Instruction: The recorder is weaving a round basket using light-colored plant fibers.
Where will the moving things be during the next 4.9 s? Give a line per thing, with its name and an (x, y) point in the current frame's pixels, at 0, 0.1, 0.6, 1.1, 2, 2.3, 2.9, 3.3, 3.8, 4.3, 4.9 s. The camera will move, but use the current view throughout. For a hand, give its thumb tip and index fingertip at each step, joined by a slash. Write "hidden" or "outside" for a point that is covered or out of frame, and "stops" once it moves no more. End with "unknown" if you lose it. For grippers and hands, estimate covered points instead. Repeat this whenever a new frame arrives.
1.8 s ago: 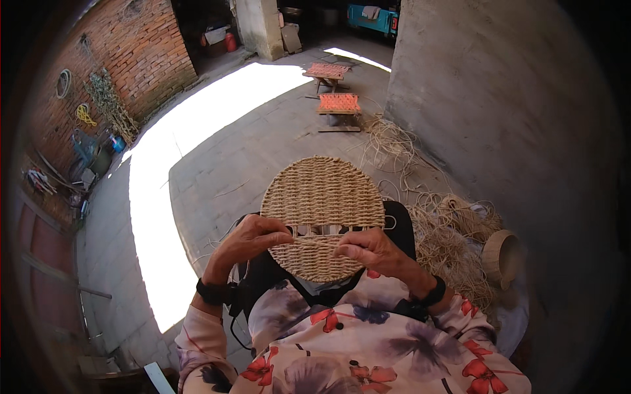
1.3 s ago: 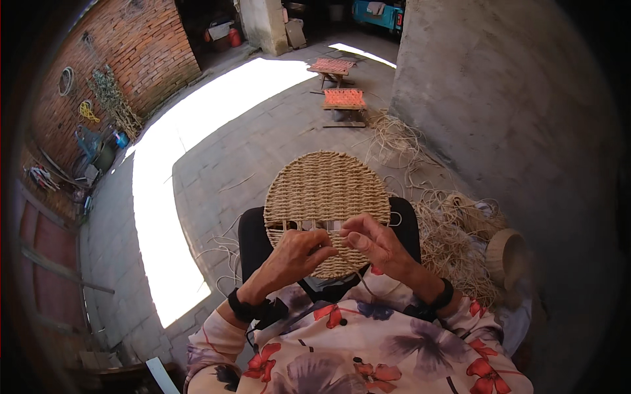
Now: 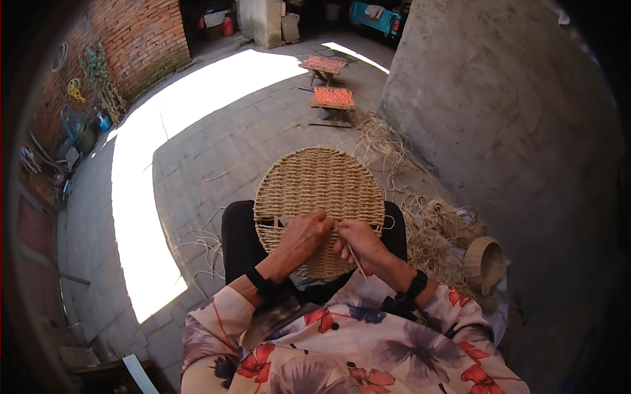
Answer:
short plant fiber strand: (347, 244) (349, 244) (316, 221) (315, 226) (312, 225) (302, 219) (288, 222) (287, 221) (283, 226) (308, 221) (285, 226)
left hand: (325, 231)/(325, 228) (327, 231)/(327, 229) (307, 218)/(307, 213) (299, 224)/(300, 222) (297, 228)/(293, 229) (282, 221)/(277, 221) (271, 226)/(270, 226) (271, 225)/(273, 224) (270, 222)/(268, 224) (255, 221)/(251, 222) (187, 220)/(186, 205)
right hand: (340, 230)/(333, 234) (341, 228)/(333, 231) (315, 222)/(311, 213) (325, 232)/(326, 227) (316, 230)/(312, 220) (318, 219)/(312, 210) (303, 225)/(306, 224) (286, 224)/(285, 220) (290, 232)/(284, 220) (364, 227)/(359, 221) (388, 232)/(383, 225)

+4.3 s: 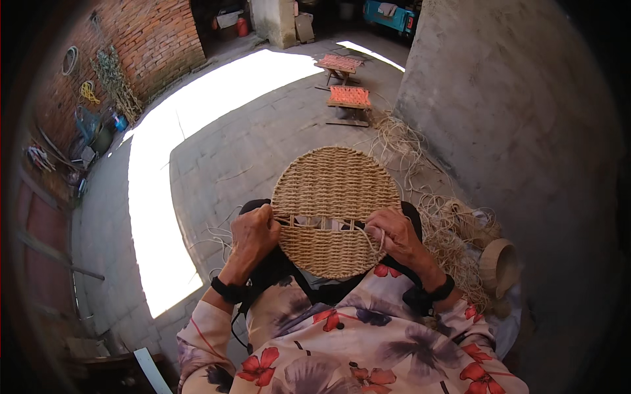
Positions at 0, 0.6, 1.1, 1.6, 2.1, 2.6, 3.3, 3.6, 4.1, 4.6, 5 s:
short plant fiber strand: (323, 221) (301, 225) (300, 224) (283, 222) (287, 221) (277, 218) (274, 214) (272, 216) (270, 215) (262, 212) (302, 231)
left hand: (270, 220)/(267, 220) (202, 218)/(202, 204) (269, 221)/(268, 215) (254, 218)/(254, 216) (278, 225)/(279, 221) (267, 223)/(266, 219) (280, 223)/(282, 223) (275, 220)/(283, 231) (270, 222)/(274, 234) (265, 217)/(270, 221) (271, 221)/(274, 223)
right hand: (379, 227)/(373, 221) (403, 232)/(398, 226) (338, 232)/(328, 223) (334, 233)/(326, 225) (351, 156)/(354, 140) (354, 152)/(358, 143) (353, 158)/(356, 144) (297, 222)/(295, 219) (278, 222)/(282, 218) (269, 228)/(272, 215) (326, 246)/(330, 246)

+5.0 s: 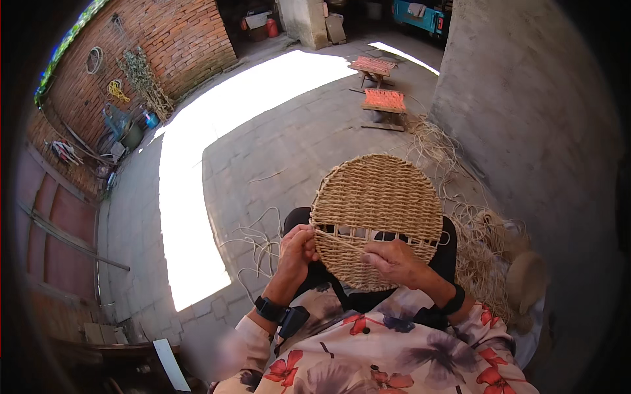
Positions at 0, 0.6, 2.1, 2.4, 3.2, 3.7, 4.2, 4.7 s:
short plant fiber strand: (341, 241) (268, 222) (327, 230) (347, 235) (374, 242) (360, 240) (358, 239) (342, 234)
left hand: (310, 229)/(313, 231) (308, 232)/(315, 233) (330, 234)/(312, 223) (331, 237)/(320, 226) (373, 246)/(374, 233) (323, 236)/(322, 234) (336, 233)/(341, 228) (336, 240)/(342, 222)
right hand: (364, 257)/(367, 257) (289, 239)/(276, 236) (337, 233)/(342, 228) (365, 245)/(370, 240) (390, 249)/(393, 246) (394, 253)/(394, 238) (377, 247)/(377, 241) (353, 237)/(354, 235)

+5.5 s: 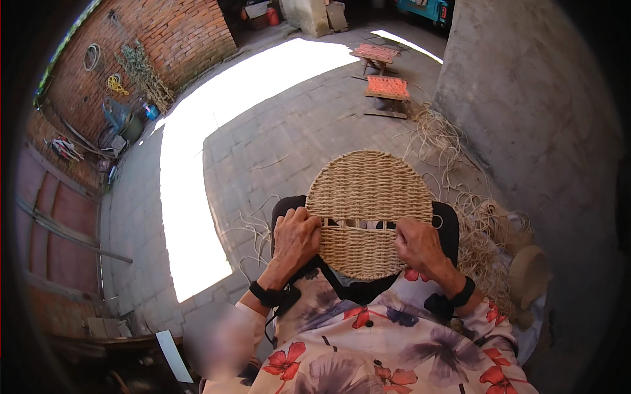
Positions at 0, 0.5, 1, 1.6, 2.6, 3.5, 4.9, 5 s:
short plant fiber strand: (359, 230) (369, 230) (387, 233) (379, 228) (363, 227) (378, 229) hidden hidden
long plant fiber strand: hidden hidden hidden hidden hidden hidden (470, 254) (491, 231)
left hand: (317, 228)/(319, 224) (336, 232)/(341, 227) (387, 233)/(390, 233) (361, 226)/(368, 220) (325, 225)/(329, 218) (361, 233)/(363, 226) (368, 231)/(367, 229) (380, 234)/(376, 231)
right hand: (400, 236)/(404, 233) (402, 233)/(407, 232) (392, 237)/(397, 234) (393, 234)/(393, 227) (398, 235)/(398, 229) (397, 233)/(398, 229) (474, 251)/(472, 258) (495, 232)/(490, 230)

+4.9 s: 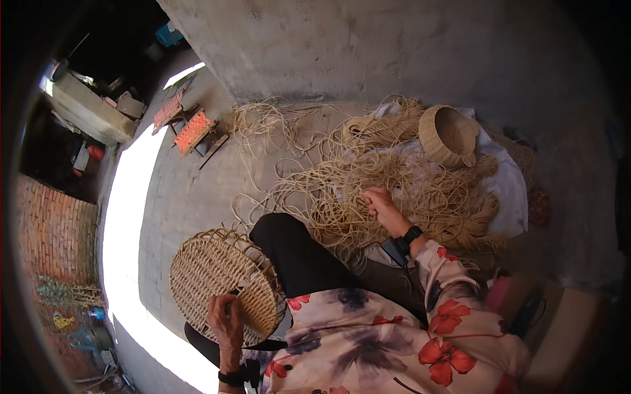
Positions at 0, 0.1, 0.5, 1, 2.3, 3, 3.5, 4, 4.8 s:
long plant fiber strand: (361, 198) (341, 179) (271, 257) (272, 293) (353, 133) (349, 259) (188, 319) (264, 217) (275, 285)
left hand: (235, 302)/(233, 302) (238, 301)/(234, 302) (252, 299)/(264, 296) (193, 326)/(204, 327) (125, 356)/(127, 348) (120, 354)/(120, 345) (141, 326)/(162, 330) (176, 298)/(182, 292) (302, 301)/(306, 297)
right hand: (362, 191)/(367, 199) (344, 176)/(340, 178) (283, 316)/(274, 314) (297, 264)/(299, 253) (426, 61)/(426, 58) outside (197, 330)/(164, 301) (373, 120)/(376, 122) (279, 285)/(271, 280)

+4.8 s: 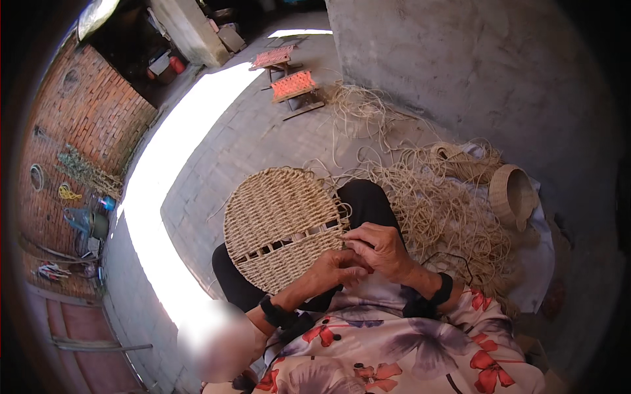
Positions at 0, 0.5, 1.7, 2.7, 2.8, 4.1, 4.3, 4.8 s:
long plant fiber strand: (345, 246) (344, 221) (356, 223) (359, 221) (361, 221) (343, 215) (346, 220) (321, 226)
left hand: (361, 272)/(365, 270) (330, 233)/(329, 226) (340, 229)/(339, 225) (336, 219)/(342, 212) (337, 223)/(343, 213) (333, 223)/(329, 206) (302, 218)/(301, 204) (302, 238)/(299, 229)
right hand: (351, 246)/(348, 238) (361, 219)/(362, 220) (356, 219)/(355, 222) (376, 219)/(376, 219) (373, 223)/(374, 222) (350, 224)/(350, 219) (369, 199)/(371, 192) (341, 224)/(343, 222)

